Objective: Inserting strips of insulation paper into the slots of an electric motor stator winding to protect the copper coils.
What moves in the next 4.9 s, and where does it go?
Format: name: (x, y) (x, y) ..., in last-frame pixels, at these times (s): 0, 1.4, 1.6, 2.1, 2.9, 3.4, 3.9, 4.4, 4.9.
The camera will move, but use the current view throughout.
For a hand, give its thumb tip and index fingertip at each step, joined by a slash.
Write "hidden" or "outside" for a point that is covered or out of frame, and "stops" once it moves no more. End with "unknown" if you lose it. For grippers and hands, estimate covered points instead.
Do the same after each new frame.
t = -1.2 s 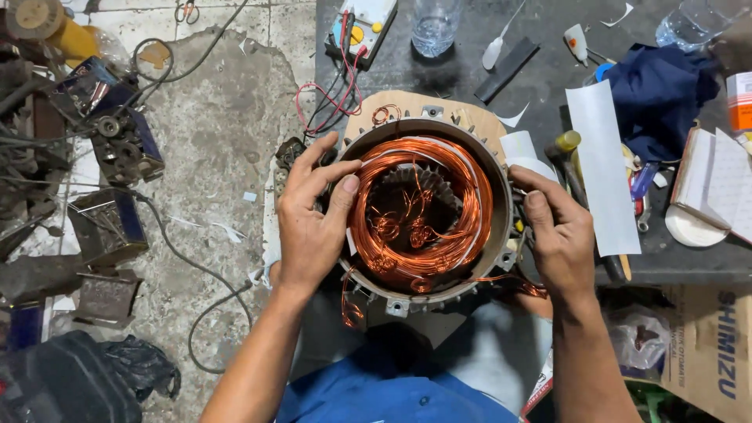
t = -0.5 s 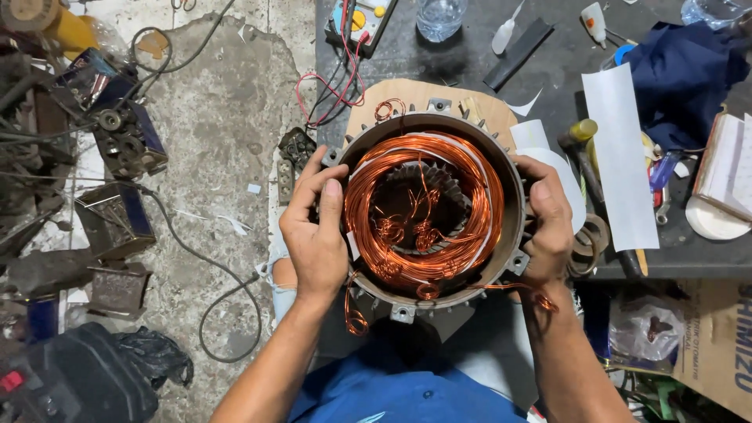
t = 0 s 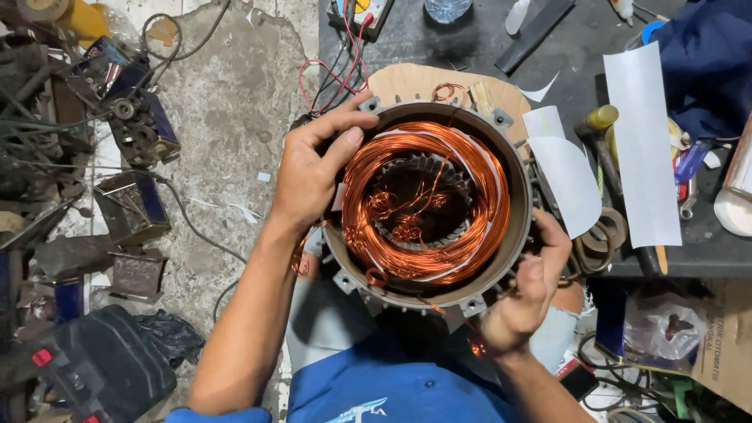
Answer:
motor stator with copper windings: (428, 204) (427, 229) (419, 222) (403, 225) (422, 214) (423, 218) (417, 219) stops
curved white insulation paper piece: (566, 183) (567, 183) (569, 176) (690, 161) (366, 367) (387, 373) (369, 360) (370, 352) (377, 346)
left hand: (361, 131)/(377, 119) (473, 156)/(431, 170) (515, 210)/(474, 201) (444, 338)/(462, 304) (428, 202)/(432, 191) (400, 197)/(436, 190) (399, 174)/(420, 180) (434, 184)/(422, 189) (428, 176)/(422, 182)
right hand: (531, 261)/(536, 213) (566, 207)/(600, 190) (568, 199)/(612, 178) (625, 204)/(632, 197) (440, 330)/(437, 288) (442, 323)/(440, 288) (434, 317)/(435, 285) (444, 317)/(437, 285) (445, 316)/(440, 283)

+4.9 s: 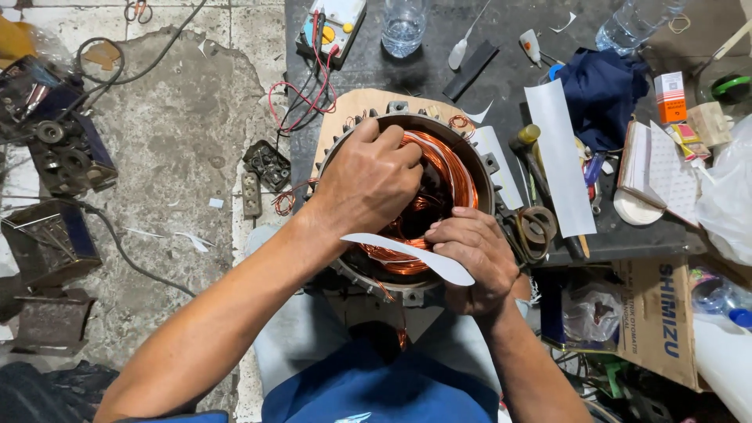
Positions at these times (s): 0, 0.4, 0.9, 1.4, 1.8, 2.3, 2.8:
motor stator with copper windings: (407, 200) (400, 200) (386, 202) (351, 204) (347, 203) (342, 198) (344, 195)
curved white insulation paper piece: (417, 255) (459, 220) (613, 168) (464, 179) (422, 155) (462, 148) (429, 169)
left hand: (411, 167)/(405, 173) (397, 182)/(390, 187) (388, 198)/(377, 179) (354, 184)/(357, 170) (351, 186)/(348, 174) (349, 222)/(358, 210) (345, 224)/(351, 216)
right hand: (441, 272)/(431, 251) (474, 250)/(454, 241) (501, 165)/(494, 184) (417, 183)/(440, 170) (405, 173)/(424, 203) (425, 176)/(444, 186) (406, 175)/(438, 218)

